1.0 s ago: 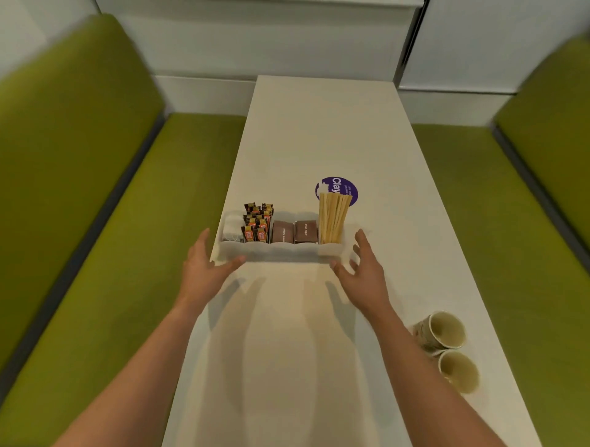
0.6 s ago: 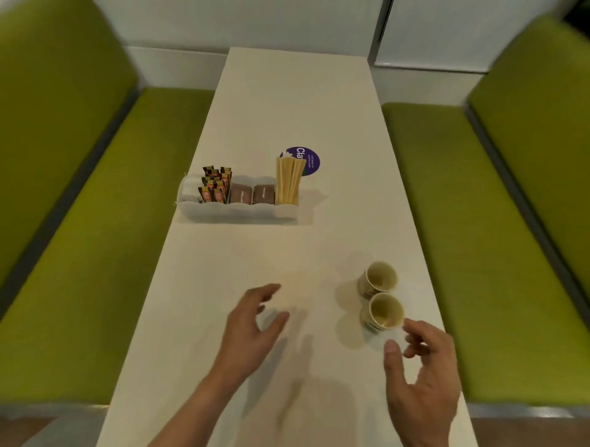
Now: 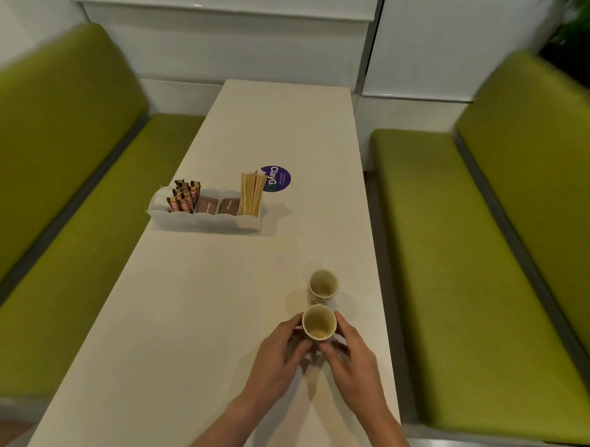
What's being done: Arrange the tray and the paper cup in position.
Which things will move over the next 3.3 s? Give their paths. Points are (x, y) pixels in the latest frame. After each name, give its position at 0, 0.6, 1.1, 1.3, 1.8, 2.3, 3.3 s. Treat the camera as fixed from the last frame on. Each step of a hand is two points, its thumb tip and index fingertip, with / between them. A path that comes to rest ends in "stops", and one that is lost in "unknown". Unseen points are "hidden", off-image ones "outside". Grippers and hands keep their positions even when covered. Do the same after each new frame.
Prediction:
paper cup: (319, 324) (294, 215) (283, 204) (279, 206) stops
paper cup: (323, 287) (323, 287) (323, 287) (323, 287) (323, 287) (323, 283) (303, 208)
left hand: (311, 340)/(309, 313) (282, 230)/(280, 214) (281, 227)/(272, 201) (280, 231)/(266, 203) (278, 267)/(279, 242) (319, 293)/(317, 272) (299, 217)/(297, 206)
right hand: (320, 344)/(332, 311) (295, 232)/(307, 203) (287, 215)/(289, 193) (283, 216)/(284, 196) (305, 212)/(313, 191) (324, 298)/(333, 267) (306, 218)/(313, 200)

